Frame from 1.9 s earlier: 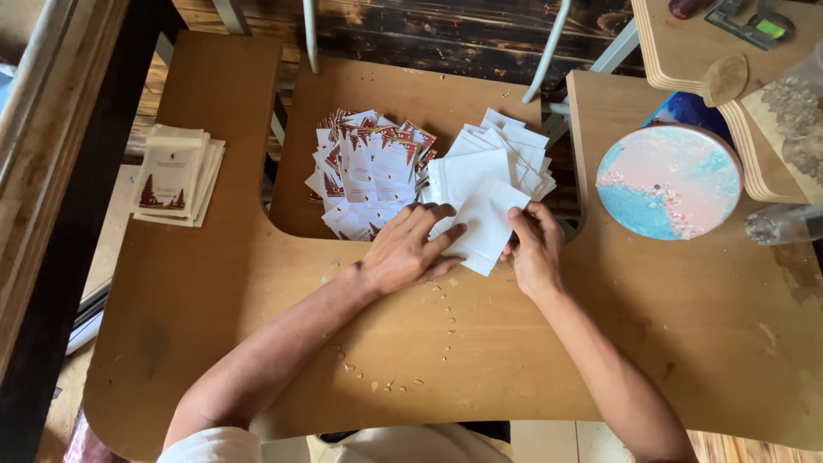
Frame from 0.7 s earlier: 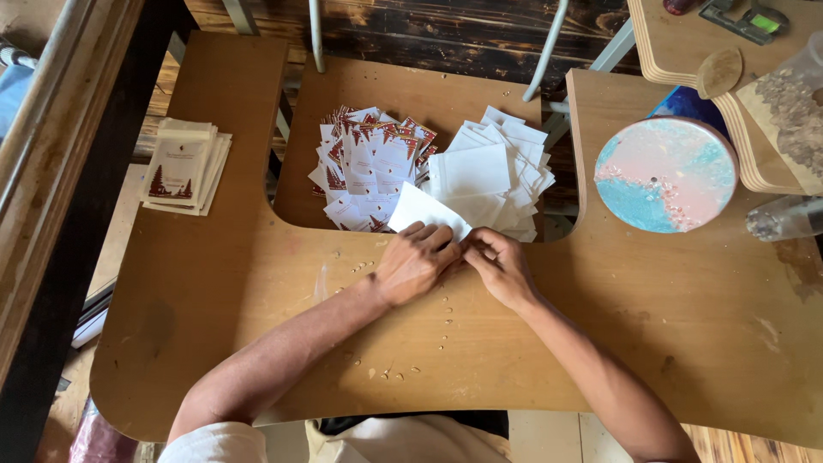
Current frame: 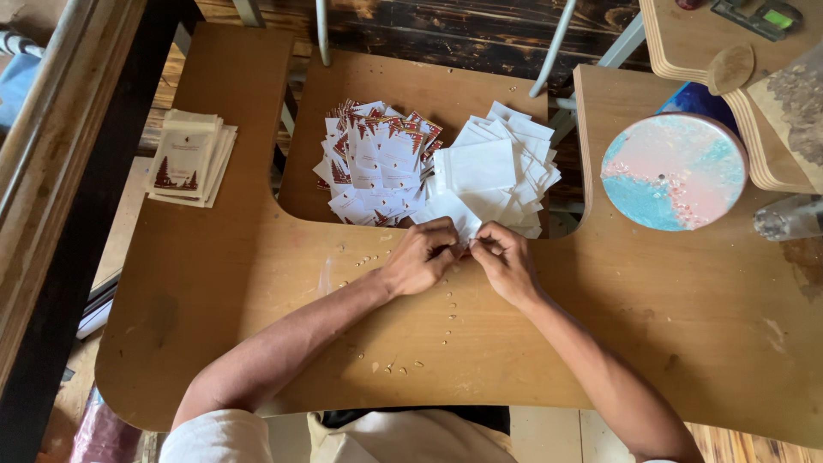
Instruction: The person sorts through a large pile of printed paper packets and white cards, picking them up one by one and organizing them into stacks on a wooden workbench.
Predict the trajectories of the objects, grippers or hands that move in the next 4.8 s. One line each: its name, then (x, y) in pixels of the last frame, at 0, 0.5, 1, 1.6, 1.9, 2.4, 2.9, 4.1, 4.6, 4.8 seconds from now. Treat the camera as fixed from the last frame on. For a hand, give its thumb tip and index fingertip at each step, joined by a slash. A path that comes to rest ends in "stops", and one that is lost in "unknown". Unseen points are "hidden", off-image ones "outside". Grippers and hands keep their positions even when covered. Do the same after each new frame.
white zip pouch with clear front: (447, 219) (449, 212) (455, 220) (445, 253) (429, 246) (419, 243) (416, 245) (415, 241) (410, 221) (410, 208)
card printed with red trees: hidden hidden hidden hidden hidden hidden (385, 139) (409, 138) (478, 194) (493, 223)
left hand: (459, 249)/(454, 263) (465, 254)/(454, 258) (460, 249)/(449, 248) (457, 293)/(462, 235) (455, 282)/(454, 230) (449, 271)/(437, 220) (450, 276)/(433, 229) (450, 276)/(437, 222) (450, 256)/(435, 205) (450, 245)/(432, 189)
right hand: (474, 245)/(472, 246) (474, 245)/(473, 244) (468, 243)/(472, 250) (462, 258)/(468, 260) (462, 251)/(466, 253) (417, 142)/(430, 134) (371, 151)/(416, 127) (408, 132)/(417, 124) (476, 176)/(480, 171) (490, 210)/(490, 196)

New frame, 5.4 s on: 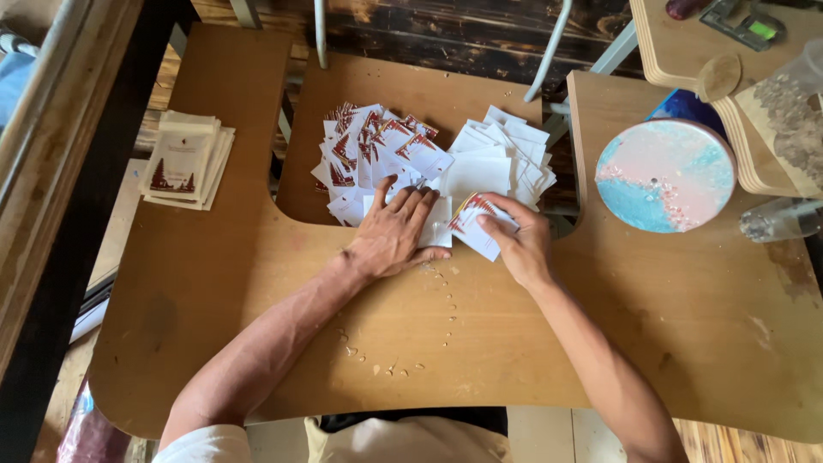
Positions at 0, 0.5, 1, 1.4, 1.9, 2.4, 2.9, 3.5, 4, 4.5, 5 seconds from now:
white zip pouch with clear front: (411, 220) (411, 217) (408, 218) (409, 220) (419, 230) (437, 212) (441, 227) (443, 223) (452, 237) (453, 235) (446, 210)
card printed with red trees: (482, 226) (467, 225) (464, 221) (463, 224) (459, 233) (467, 222) (462, 232) (452, 225) (448, 235) (448, 234) (439, 213)
left hand: (451, 255)/(435, 193) (451, 255)/(436, 194) (448, 252)/(433, 193) (450, 255)/(433, 197) (459, 264)/(448, 205) (427, 213)/(423, 202) (425, 229)/(418, 232) (433, 222)/(419, 236) (441, 234)/(424, 250) (439, 232)/(422, 252) (428, 206)/(425, 227)
right hand: (480, 216)/(486, 193) (459, 217)/(453, 201) (477, 214)/(477, 215) (469, 224)/(475, 232) (459, 224)/(462, 231) (467, 213)/(473, 219) (460, 234)/(473, 241) (466, 230)/(472, 234) (454, 243)/(464, 239) (452, 242)/(460, 236) (492, 208)/(471, 218)

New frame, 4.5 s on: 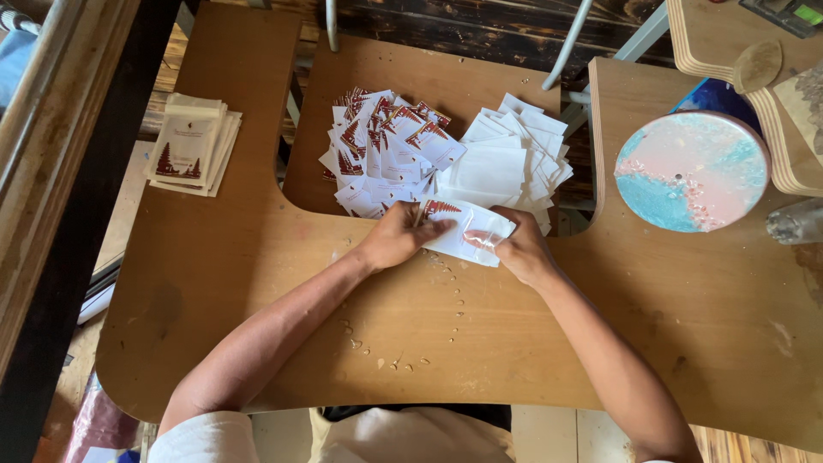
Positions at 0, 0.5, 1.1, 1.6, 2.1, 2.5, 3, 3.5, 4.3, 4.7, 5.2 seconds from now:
white zip pouch with clear front: (463, 230) (457, 204) (459, 261) (464, 260) (453, 244) (393, 211) (183, 130) (183, 133) (189, 141) stops
card printed with red trees: (458, 229) (449, 206) (457, 270) (462, 269) (451, 253) (390, 221) (183, 142) (181, 144) (186, 149) stops
left hand: (448, 226)/(430, 246) (437, 199)/(435, 220) (459, 234)/(455, 238) (453, 232)/(449, 235) (439, 215)/(438, 214) (374, 177)/(375, 175) (164, 99)/(171, 85) (225, 138)/(162, 96) (411, 183)/(393, 133) (438, 212)/(433, 180) (439, 205)/(439, 172)
right hand: (461, 237)/(470, 231) (504, 203)/(482, 213) (461, 237)/(482, 254) (470, 234)/(490, 251) (484, 225)/(489, 239) (480, 224)/(478, 226) (476, 225)/(472, 226) (474, 224)/(469, 223) (495, 182)/(504, 166) (481, 191)/(501, 154) (515, 162)/(507, 153)

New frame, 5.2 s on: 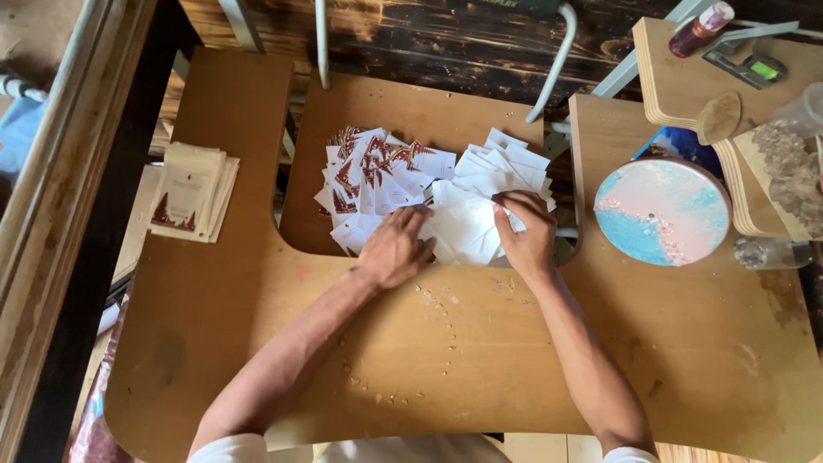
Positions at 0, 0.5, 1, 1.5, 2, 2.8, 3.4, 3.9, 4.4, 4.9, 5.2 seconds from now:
white zip pouch with clear front: (465, 213) (467, 209) (440, 228) (429, 239) (427, 252) (423, 267) (424, 265) (425, 265) (424, 259) (408, 240) (411, 246)
card printed with red trees: (432, 162) (432, 162) (432, 162) (432, 162) (432, 162) (426, 163) (423, 156) (428, 151) (465, 200) (474, 246) (472, 255)
left hand: (429, 247)/(429, 215) (438, 247)/(433, 245) (456, 277)/(444, 274) (458, 293)/(458, 247) (459, 299)/(454, 241) (458, 302)/(447, 248) (457, 297)/(446, 246) (458, 297)/(446, 247) (459, 295)/(445, 241) (446, 274)/(430, 213) (450, 284)/(438, 222)
right hand: (499, 208)/(492, 201) (479, 232)/(488, 215) (453, 269)/(451, 270) (458, 265)/(457, 283) (458, 261)/(460, 281) (416, 181)/(433, 135) (421, 177)/(427, 144) (422, 182)/(433, 137) (454, 217)/(472, 174) (467, 265)/(477, 223) (468, 271)/(472, 235)

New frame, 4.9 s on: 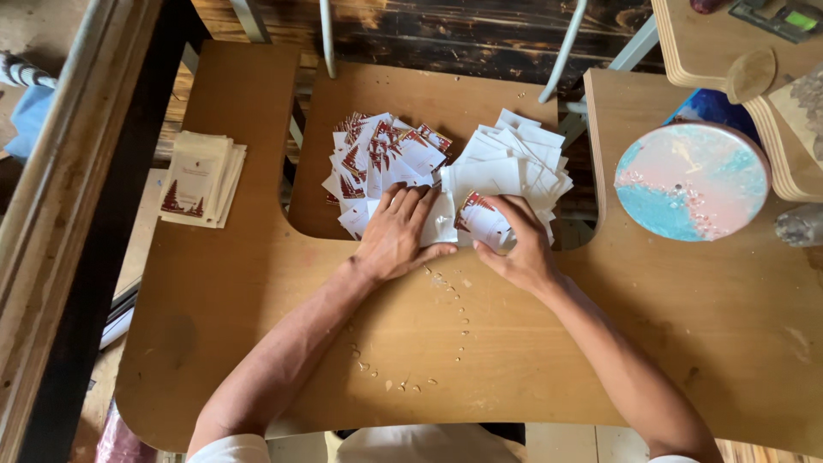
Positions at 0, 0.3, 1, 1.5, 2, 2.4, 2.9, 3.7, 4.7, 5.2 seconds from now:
white zip pouch with clear front: (415, 219) (418, 225) (418, 226) (415, 224) (416, 223) (420, 228) (426, 233) (438, 238) (461, 224) (469, 233)
card printed with red trees: (485, 221) (482, 231) (480, 234) (478, 233) (479, 234) (477, 240) (471, 246) (455, 246) (463, 229) (462, 233)
left hand: (456, 251)/(437, 188) (460, 261)/(445, 197) (460, 265)/(448, 197) (459, 260)/(449, 198) (459, 262)/(450, 201) (462, 269)/(456, 209) (466, 273)/(461, 217) (472, 281)/(465, 219) (437, 223)/(437, 232) (443, 233)/(445, 242)
right hand: (478, 242)/(487, 197) (479, 249)/(481, 208) (481, 255)/(481, 208) (476, 259)/(478, 211) (478, 258)/(480, 210) (478, 261)/(476, 214) (477, 269)/(479, 214) (491, 245)/(478, 233) (494, 239)/(492, 245) (494, 246)/(499, 260)

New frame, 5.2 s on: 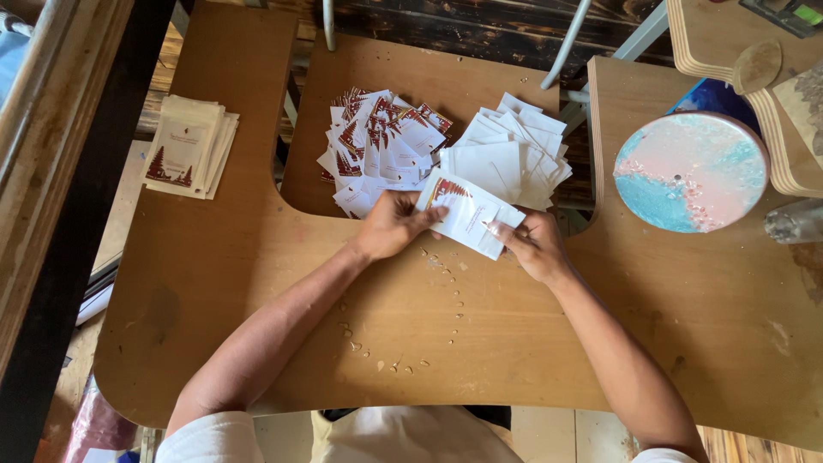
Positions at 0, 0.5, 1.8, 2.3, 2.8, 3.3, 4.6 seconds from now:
white zip pouch with clear front: (469, 213) (472, 212) (458, 271) (465, 266) (469, 263) (472, 261) (416, 209)
card printed with red trees: (464, 211) (465, 210) (454, 278) (461, 275) (466, 272) (469, 270) (415, 219)
left hand: (444, 212)/(445, 222) (450, 215)/(449, 231) (462, 241)/(460, 234) (460, 238)/(454, 237) (459, 236)/(456, 234) (461, 237)/(459, 233) (389, 178)/(390, 177)
right hand: (494, 228)/(497, 242) (489, 220)/(496, 235) (461, 249)/(477, 261) (469, 241)/(480, 254) (475, 239)/(484, 250) (479, 238)/(487, 248) (492, 223)/(491, 221)

